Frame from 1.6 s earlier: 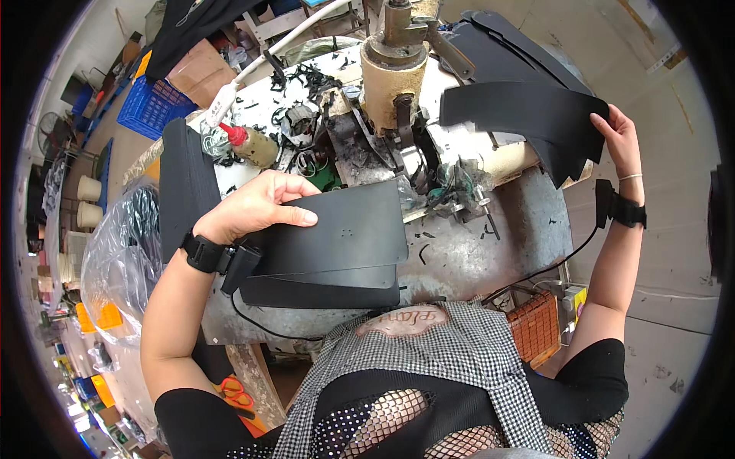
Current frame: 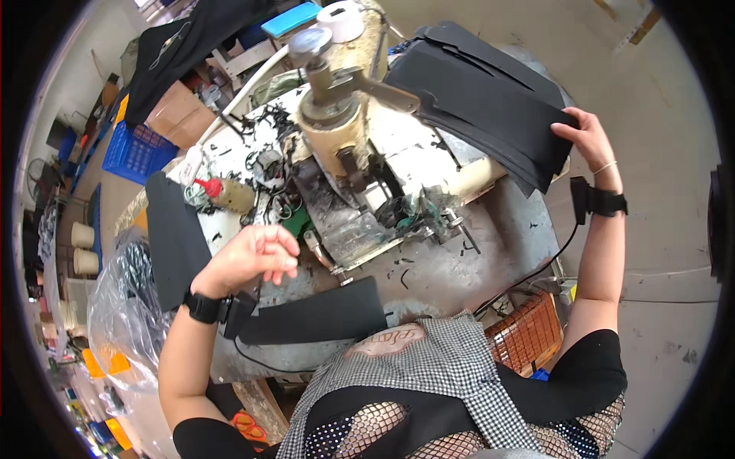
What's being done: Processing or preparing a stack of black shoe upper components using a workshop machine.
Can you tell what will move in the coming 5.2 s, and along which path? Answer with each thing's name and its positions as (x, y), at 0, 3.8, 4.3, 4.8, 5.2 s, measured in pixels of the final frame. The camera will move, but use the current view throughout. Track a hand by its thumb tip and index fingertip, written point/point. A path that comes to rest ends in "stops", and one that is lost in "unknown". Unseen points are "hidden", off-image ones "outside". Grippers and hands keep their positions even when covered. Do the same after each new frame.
left hand: (294, 263)/(293, 254) (265, 131)/(255, 114) (325, 330)/(315, 287) (326, 341)/(319, 291) (328, 331)/(320, 296)

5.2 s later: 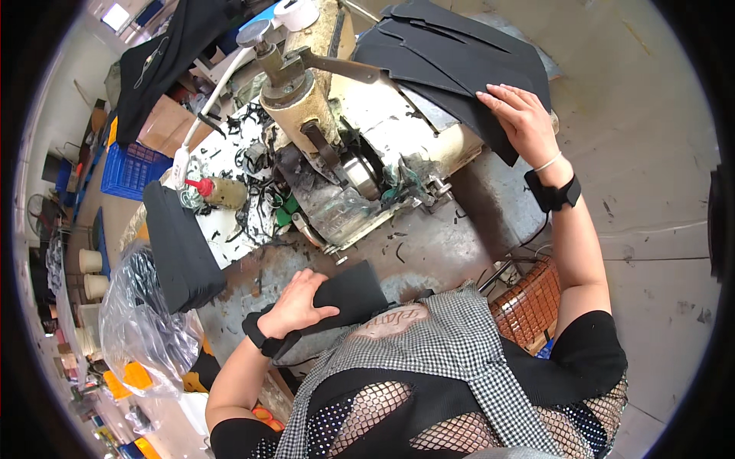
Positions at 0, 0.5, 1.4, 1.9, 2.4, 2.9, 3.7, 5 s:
stack of black shoe upper pieces: (333, 301) (333, 290) (308, 289) (308, 276) (331, 278) (311, 287) (314, 284) (306, 288)
black shoe upper piece: hidden hidden (299, 247) (442, 110) hidden hidden hidden hidden
black shoe upper piece: hidden hidden hidden (311, 250) (341, 225) (463, 62) hidden hidden
black shoe upper piece: hidden hidden hidden hidden hidden (306, 249) (452, 63) hidden
black shoe upper piece: hidden hidden hidden hidden hidden hidden (302, 246) (464, 82)
left hand: (333, 314)/(321, 280) (324, 278)/(321, 268) (303, 230)/(304, 237) (304, 241)/(310, 228) (312, 219)/(317, 218) (296, 236)/(302, 233) (299, 230)/(303, 228) (289, 238)/(297, 231)
right hand: (498, 116)/(483, 96) (462, 162)/(466, 155) (420, 223)/(395, 191) (518, 88)/(517, 81) (448, 194)/(415, 160) (527, 74)/(533, 48) (507, 96)/(507, 60) (527, 67)/(531, 55)

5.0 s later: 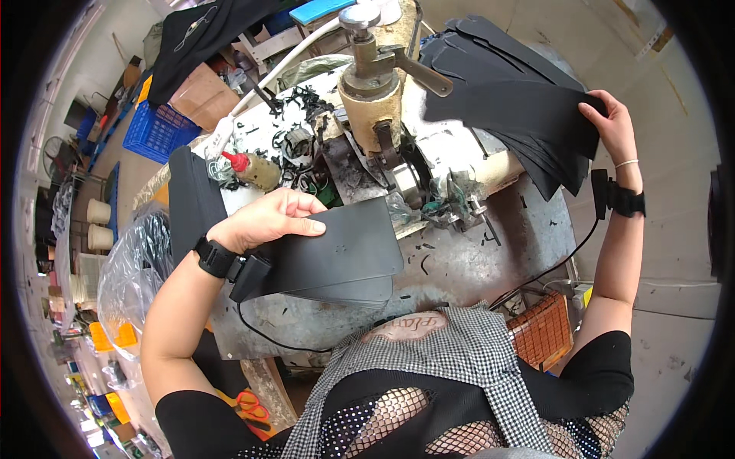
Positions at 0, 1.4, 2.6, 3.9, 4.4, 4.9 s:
stack of black shoe upper pieces: (331, 285) (336, 271) (343, 287) (335, 292) (332, 268) (371, 269)
black shoe upper piece: (331, 247) (500, 116) hidden hidden hidden hidden
black shoe upper piece: hidden hidden hidden (331, 248) (524, 146) hidden
black shoe upper piece: hidden hidden hidden hidden (331, 255) (365, 230)
left hand: (323, 232)/(331, 226) (325, 240)/(338, 224) (325, 255)/(335, 241) (323, 234)/(329, 232) (327, 241)/(338, 223) (346, 212)/(348, 210)
right hand: (576, 108)/(581, 97) (573, 103)/(574, 97) (538, 136)/(567, 106) (566, 117)/(576, 93) (547, 143)/(545, 129) (485, 216)/(461, 173)

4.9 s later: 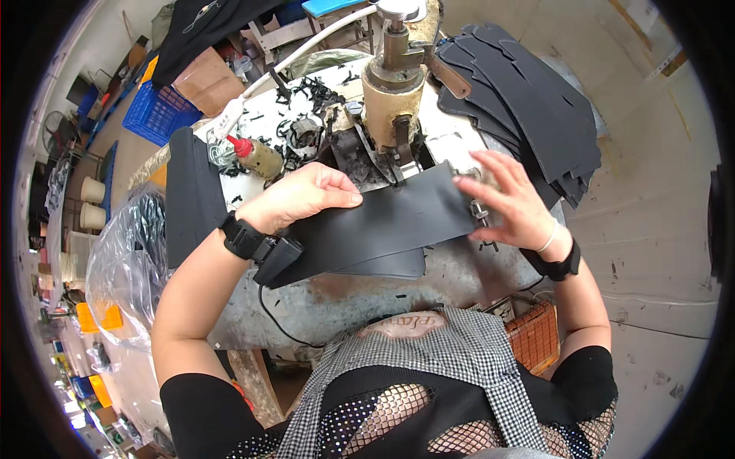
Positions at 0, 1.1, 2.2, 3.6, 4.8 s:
fanned pile of black shoe upper pieces: (526, 106) (526, 106) (522, 101) (519, 126) (521, 223)
black shoe upper piece: hidden (340, 241) (528, 97) hidden hidden
left hand: (353, 205)/(354, 203) (335, 225)/(342, 217) (467, 246)/(472, 234) (530, 153)/(532, 166) (496, 295)/(502, 251)
right hand: (490, 220)/(471, 175) (570, 151)/(570, 137) (581, 137)/(583, 122) (568, 145)/(561, 144) (535, 286)/(533, 245)

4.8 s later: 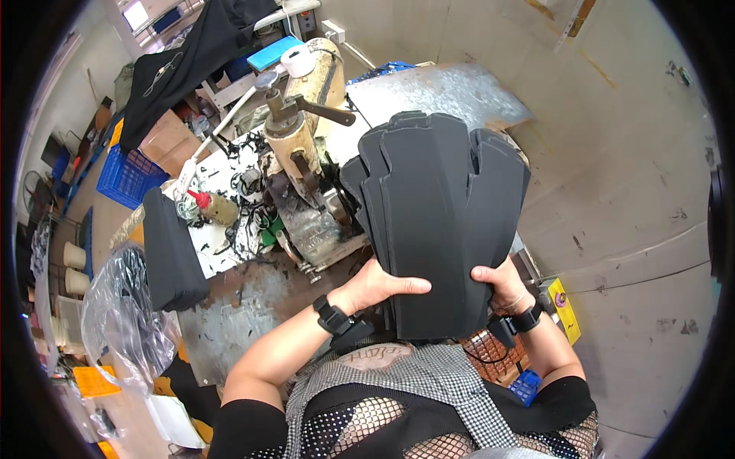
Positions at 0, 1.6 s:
fanned pile of black shoe upper pieces: (436, 218) (239, 303)
left hand: (428, 287)/(430, 249) (228, 351)/(212, 315)
right hand: (472, 272)/(467, 237) (263, 342)/(252, 297)

